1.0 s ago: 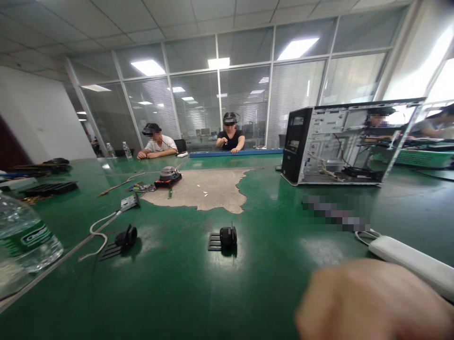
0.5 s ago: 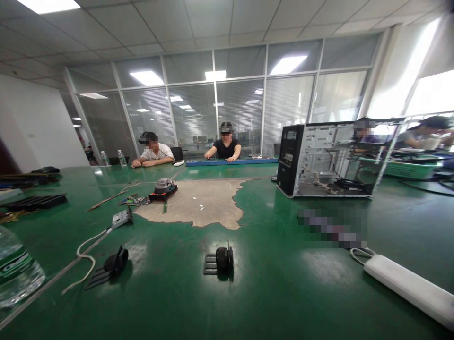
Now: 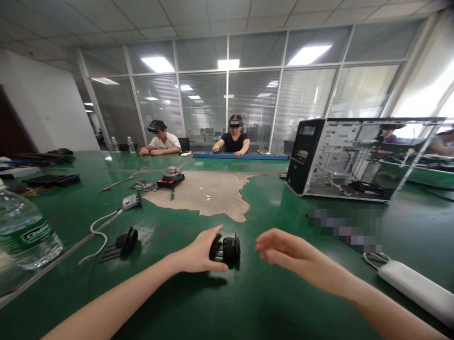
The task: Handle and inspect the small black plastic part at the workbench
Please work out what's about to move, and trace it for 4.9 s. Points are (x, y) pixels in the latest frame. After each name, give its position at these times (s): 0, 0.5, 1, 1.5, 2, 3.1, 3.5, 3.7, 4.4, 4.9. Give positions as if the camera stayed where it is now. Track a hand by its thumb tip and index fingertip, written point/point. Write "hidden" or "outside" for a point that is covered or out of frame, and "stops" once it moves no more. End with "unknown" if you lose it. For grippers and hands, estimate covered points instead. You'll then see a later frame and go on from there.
left hand: (226, 268)/(223, 225) (245, 270)/(242, 238) (243, 267)/(244, 237) (238, 251)/(243, 225) (241, 260)/(242, 234) (241, 266)/(244, 241) stops

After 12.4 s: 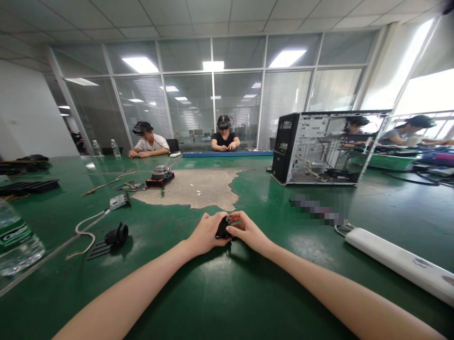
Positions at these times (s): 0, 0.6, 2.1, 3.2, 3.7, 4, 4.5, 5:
right hand: (227, 229)/(230, 221) (227, 230)/(229, 222) (226, 235)/(228, 228) (227, 240)/(227, 230) (225, 230)/(227, 225) (225, 234)/(226, 226) stops

